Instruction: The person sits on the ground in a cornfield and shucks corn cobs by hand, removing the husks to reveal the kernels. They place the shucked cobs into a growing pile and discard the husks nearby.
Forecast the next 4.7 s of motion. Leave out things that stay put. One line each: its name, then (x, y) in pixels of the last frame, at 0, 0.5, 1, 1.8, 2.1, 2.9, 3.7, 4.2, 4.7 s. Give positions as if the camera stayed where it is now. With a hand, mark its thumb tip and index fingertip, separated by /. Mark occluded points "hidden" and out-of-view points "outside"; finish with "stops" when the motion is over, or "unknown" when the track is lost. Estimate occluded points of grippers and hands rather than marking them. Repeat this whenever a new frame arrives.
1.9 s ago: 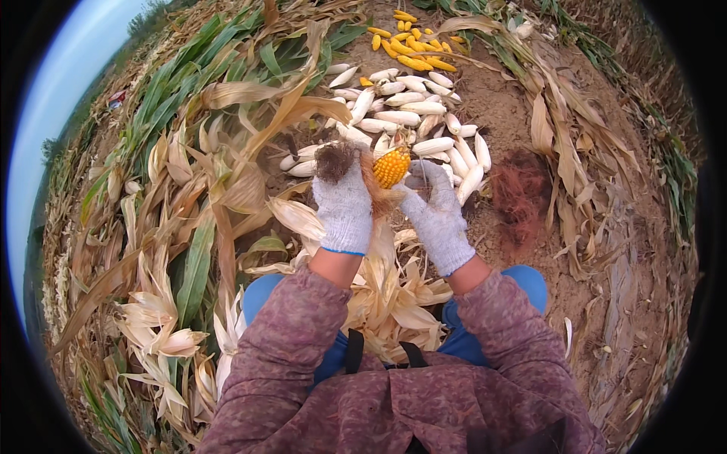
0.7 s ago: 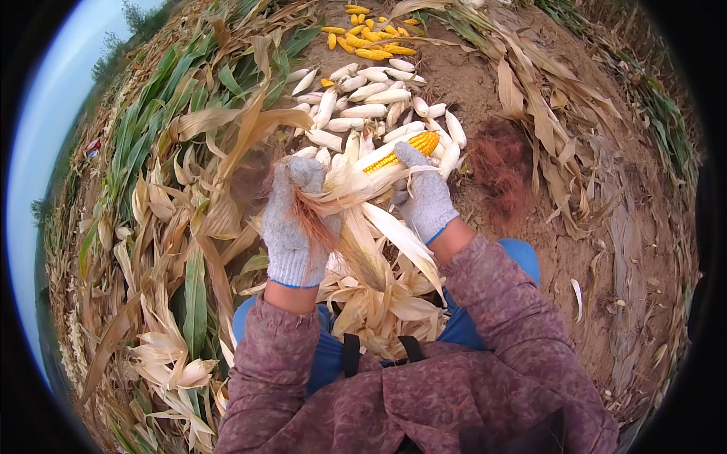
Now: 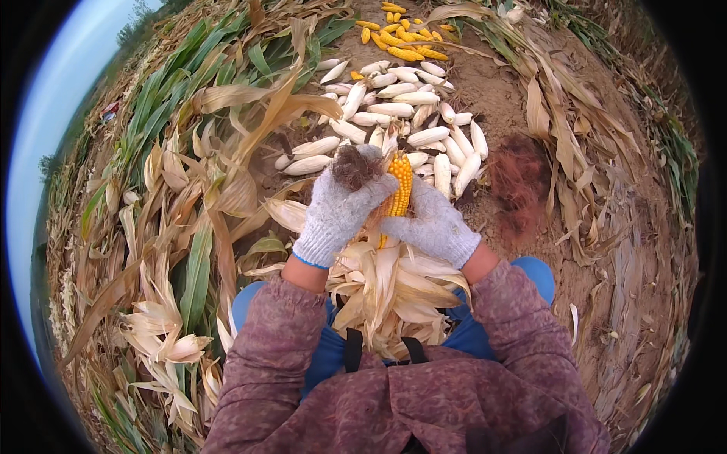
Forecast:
large yellow corn cob: (396, 193) (384, 200) (371, 175) (416, 159) (421, 162) (516, 183) (387, 229) (381, 237) (381, 237)
clump of reddish-brown corn silk: (354, 169) (352, 172) (322, 161) (337, 168) (280, 171) (353, 174) (328, 163) (370, 182) (403, 186)
bunch of pale corn husks: (386, 272) (384, 280) (380, 250) (372, 188) (331, 168) (572, 163) (365, 274) (379, 270) (379, 270)
left hand: (378, 170)/(372, 160) (365, 173)/(365, 165) (327, 150)/(331, 147) (314, 139)/(334, 137) (263, 142)/(285, 133) (344, 172)/(348, 151) (343, 150)/(346, 142) (354, 185)/(356, 160) (404, 205)/(386, 144)
right hand: (379, 221)/(385, 184) (371, 222)/(381, 176) (375, 203)/(397, 158) (397, 172)/(393, 167) (432, 149)/(431, 154) (553, 144)/(528, 128) (384, 244)/(400, 216) (427, 161)/(424, 151) (421, 179)/(414, 174)

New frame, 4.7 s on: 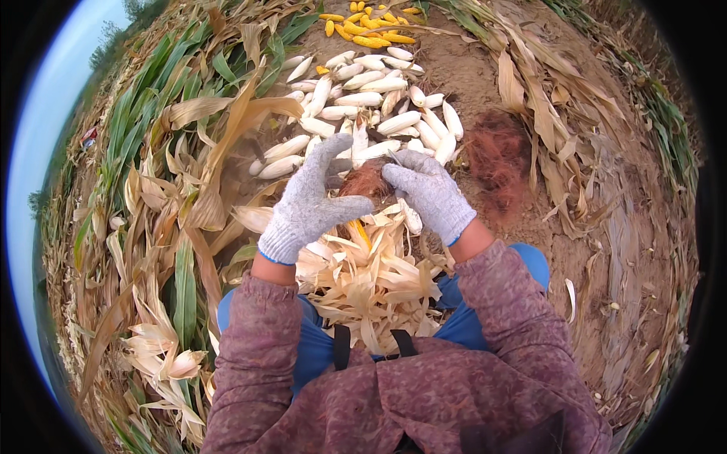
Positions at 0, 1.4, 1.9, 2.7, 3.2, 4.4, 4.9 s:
large yellow corn cob: (360, 236) (360, 236) (360, 236) (358, 230) (354, 233) (348, 164) (349, 160)
clump of reddish-brown corn silk: (367, 180) (506, 156) hidden hidden hidden hidden hidden
bunch of pale corn husks: (361, 270) (361, 270) (361, 270) (343, 264) (355, 273) (339, 244) (335, 226)
left hand: (366, 202)/(343, 141) (309, 165)/(307, 151) (298, 163)/(299, 152) (248, 193)/(250, 171) (287, 202)/(284, 180) (375, 168)/(333, 150) (354, 177)/(330, 161)
right hand: (384, 171)/(378, 166) (496, 165)/(517, 170) (423, 180)/(423, 177) (368, 239)/(372, 237) (354, 248)/(368, 238) (370, 206)/(373, 181) (356, 211)/(364, 178)

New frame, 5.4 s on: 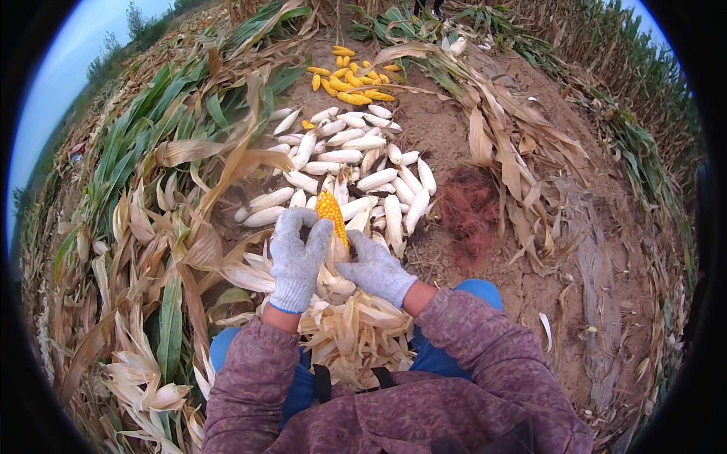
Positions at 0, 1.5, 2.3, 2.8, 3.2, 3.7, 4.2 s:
large yellow corn cob: (332, 221) (333, 222) (342, 219) (342, 217) (357, 210) (336, 235) (357, 231)
bunch of pale corn husks: (335, 272) (328, 269) (345, 267) (347, 309) (371, 309) (357, 330) (276, 230)
left hand: (326, 226)/(312, 222) (330, 226)/(314, 229) (334, 234)/(335, 234) (364, 260)/(365, 257) (395, 299)/(389, 289) (313, 224)/(316, 224) (290, 218)/(305, 225)
right hand: (336, 266)/(344, 238) (332, 263)/(346, 236) (350, 247)/(338, 244) (350, 231)/(340, 229) (362, 210)/(358, 201) (336, 249)/(331, 227) (335, 239)/(337, 232)

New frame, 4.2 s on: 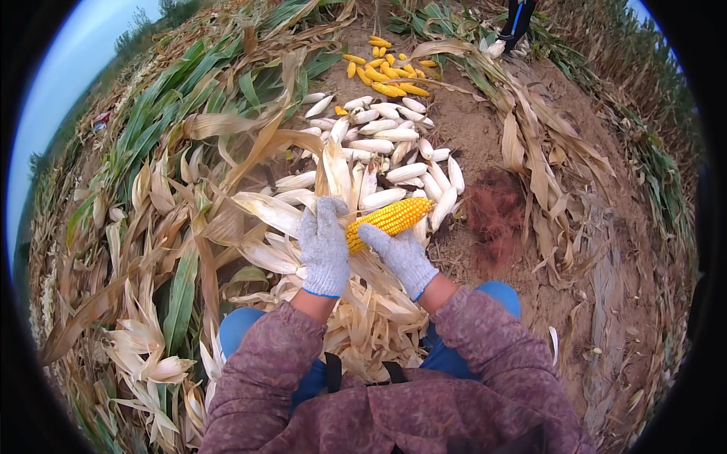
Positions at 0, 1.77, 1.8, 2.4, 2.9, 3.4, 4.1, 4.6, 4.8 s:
large yellow corn cob: (389, 220) (400, 203) (401, 202) (408, 206) (402, 203) (355, 239) (354, 239) (351, 227) (367, 228)
left hand: (320, 200)/(334, 209) (393, 256)/(378, 231) (394, 257)/(378, 231) (404, 258)/(396, 237) (402, 261)/(394, 242) (409, 328)/(408, 311) (366, 231)/(369, 225) (353, 238)/(346, 219) (319, 206)/(315, 196)
right hand: (363, 227)/(365, 220) (391, 205)/(391, 192) (391, 204)/(391, 192) (395, 204)/(394, 198) (385, 207)/(384, 200) (346, 235)/(345, 239) (370, 231)/(360, 228) (356, 238)/(354, 247) (368, 229)/(366, 241)

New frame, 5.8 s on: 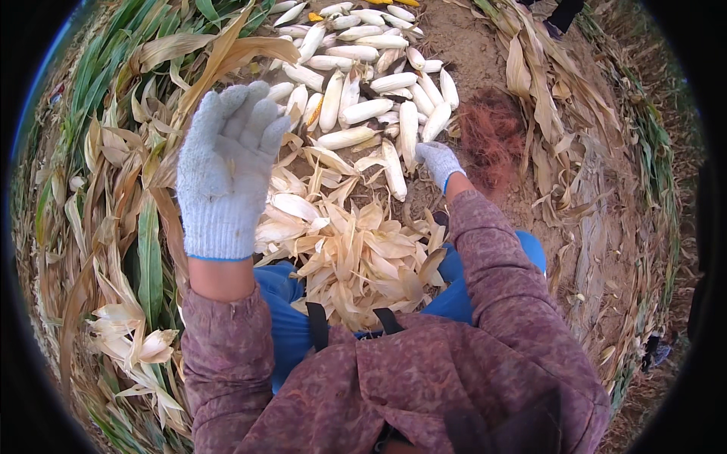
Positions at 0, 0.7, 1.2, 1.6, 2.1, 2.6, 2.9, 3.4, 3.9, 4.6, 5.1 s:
corn ear in white husk: (393, 170) (389, 163) (358, 116) (344, 172) (336, 158) (349, 155) (350, 159) (337, 159) (375, 209) (343, 175) (373, 207)
left hand: (203, 107)/(234, 95) (246, 97)/(286, 86) (279, 89)/(298, 87) (294, 110)/(291, 96) (324, 120)/(335, 122) (313, 114)/(337, 117) (316, 117)/(339, 120) (320, 124)/(327, 123) (363, 176)/(358, 165) (320, 137)/(342, 140) (343, 150)/(376, 167)
right hand: (415, 148)/(416, 150) (382, 192)/(396, 191) (379, 157)/(363, 137) (357, 217)/(362, 164) (369, 167)/(354, 157) (403, 141)/(385, 123) (400, 144)/(388, 126) (375, 175)/(368, 163) (417, 129)/(415, 119) (382, 185)/(378, 176) (405, 147)/(402, 135)

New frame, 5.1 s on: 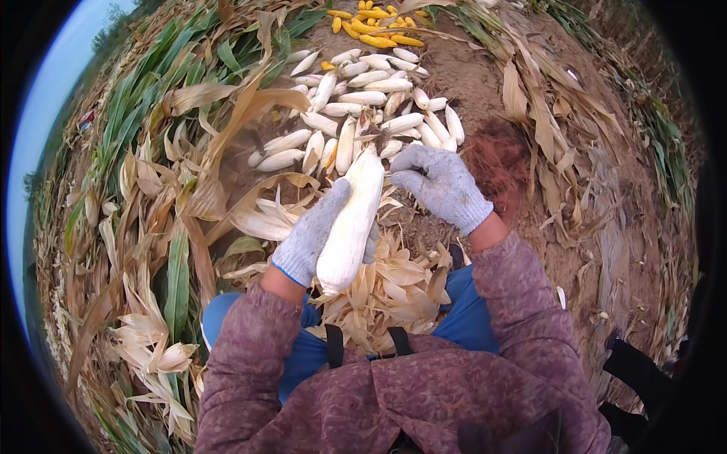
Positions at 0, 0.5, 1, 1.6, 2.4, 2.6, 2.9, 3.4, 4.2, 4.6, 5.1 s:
corn ear in white husk: (351, 221) (337, 182) (332, 192) (328, 193) (327, 176) (333, 184) (336, 184) (341, 181) (327, 170) (370, 155) (387, 145)
left hand: (343, 184)/(373, 198) (320, 165)/(324, 154) (281, 149)/(293, 142) (273, 146)/(289, 137) (271, 139)/(300, 133) (281, 144)/(302, 136) (306, 162)/(294, 143) (301, 169)/(291, 147) (285, 155)/(295, 148) (334, 165)/(327, 152) (309, 150)/(326, 139)
right hand: (397, 179)/(395, 169) (366, 203)/(364, 193) (347, 247)/(357, 201) (344, 250)/(358, 204) (344, 236)/(361, 190) (344, 237)/(361, 192) (347, 237)/(363, 192) (356, 226)/(372, 178) (352, 189)/(375, 158) (357, 161)/(368, 155) (365, 149)/(363, 159)

